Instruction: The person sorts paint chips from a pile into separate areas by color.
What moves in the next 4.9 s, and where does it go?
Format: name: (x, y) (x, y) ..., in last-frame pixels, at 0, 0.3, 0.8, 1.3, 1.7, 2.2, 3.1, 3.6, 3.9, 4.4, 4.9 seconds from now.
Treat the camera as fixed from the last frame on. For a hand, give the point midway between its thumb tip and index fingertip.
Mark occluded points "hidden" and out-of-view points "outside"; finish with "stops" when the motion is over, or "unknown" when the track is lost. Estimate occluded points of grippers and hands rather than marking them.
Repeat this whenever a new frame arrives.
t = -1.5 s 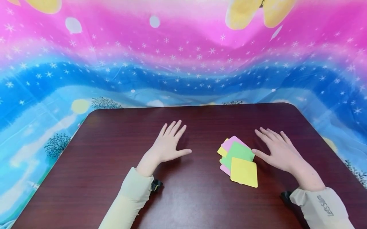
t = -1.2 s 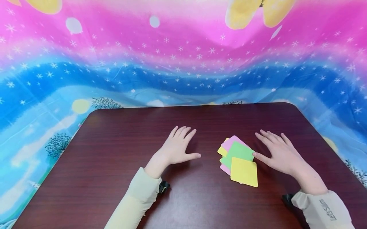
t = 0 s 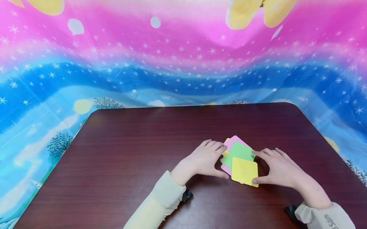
yellow paint chip: (245, 172) (245, 172) (245, 172) (244, 171) (243, 169) (236, 164) (218, 156) (210, 151) (206, 147) (202, 143) (201, 139)
left hand: (229, 162) (237, 167) (240, 173) (239, 175) (237, 171) (230, 167) (214, 156) (205, 151) (201, 148) (198, 144) (197, 141)
right hand: (255, 167) (254, 172) (254, 174) (255, 175) (254, 173) (247, 167) (229, 158) (220, 153) (216, 149) (212, 145) (210, 142)

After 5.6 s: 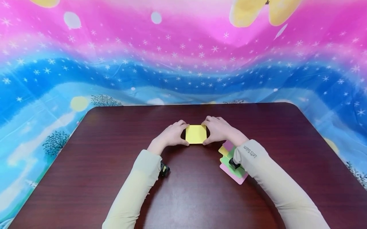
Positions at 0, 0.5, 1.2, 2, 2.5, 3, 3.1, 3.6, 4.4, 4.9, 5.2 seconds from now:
green paint chip: (242, 156) (242, 156) (242, 156) (242, 156) (242, 156) (242, 156) (242, 156) (241, 155) (242, 156) (236, 155) (229, 154)
left hand: (192, 135) (190, 135) (190, 135) (206, 140) (218, 146) (226, 151) (229, 153) (236, 156) (239, 155) (233, 154) (227, 154)
right hand: (204, 135) (202, 136) (204, 135) (222, 140) (230, 144) (239, 153) (240, 153) (247, 159) (249, 159) (242, 157) (236, 155)

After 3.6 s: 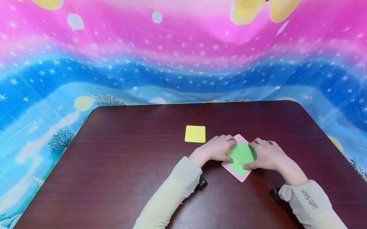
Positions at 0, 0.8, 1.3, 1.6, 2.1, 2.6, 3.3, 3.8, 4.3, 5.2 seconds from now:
green paint chip: (241, 153) (243, 153) (237, 152) (230, 150) (220, 148) (212, 148) (202, 152) (196, 154) (195, 155) (189, 148)
left hand: (237, 154) (241, 153) (234, 153) (229, 152) (218, 149) (211, 148) (200, 153) (195, 156) (194, 157) (206, 152)
right hand: (248, 157) (251, 157) (244, 155) (238, 153) (228, 151) (220, 150) (209, 154) (205, 157) (203, 158) (221, 150)

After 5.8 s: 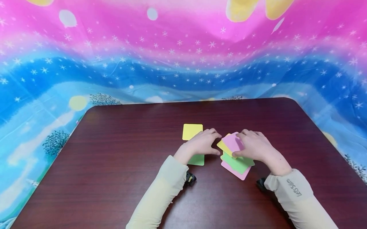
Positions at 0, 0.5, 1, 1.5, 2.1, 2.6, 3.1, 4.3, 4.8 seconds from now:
pink paint chip: (234, 142) (235, 141) (236, 142) (234, 143) (234, 144) (235, 143) (231, 144) (209, 155) (202, 160)
left hand: (223, 146) (232, 144) (233, 144) (234, 144) (235, 143) (234, 143) (231, 143) (207, 155) (200, 161)
right hand: (237, 146) (242, 150) (242, 150) (239, 147) (238, 146) (239, 145) (235, 145) (215, 156) (208, 161)

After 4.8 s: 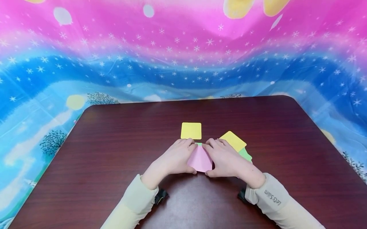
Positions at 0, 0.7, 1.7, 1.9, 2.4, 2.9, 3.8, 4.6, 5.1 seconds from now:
pink paint chip: (200, 159) (195, 169) (195, 181) stops
left hand: (199, 160) (193, 171) (192, 183) (193, 182) (203, 166) (219, 158) (228, 145) (230, 143) (230, 140)
right hand: (206, 160) (202, 170) (202, 184) (203, 182) (217, 167) (227, 157) (237, 152) (238, 151) (237, 147)

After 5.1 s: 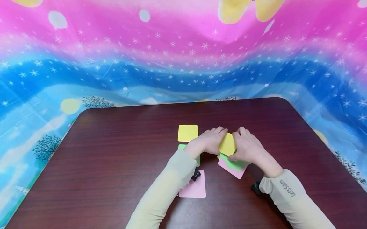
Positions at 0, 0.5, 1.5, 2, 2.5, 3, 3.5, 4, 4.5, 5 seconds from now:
yellow paint chip: (227, 144) (224, 141) (204, 137) (197, 134) (190, 132) (187, 132) stops
left hand: (227, 142) (221, 142) (202, 138) (194, 134) (188, 133) unknown
right hand: (234, 148) (229, 144) (211, 139) (205, 135) (199, 135) (194, 136) (196, 136) (210, 136) (224, 140) (236, 149)

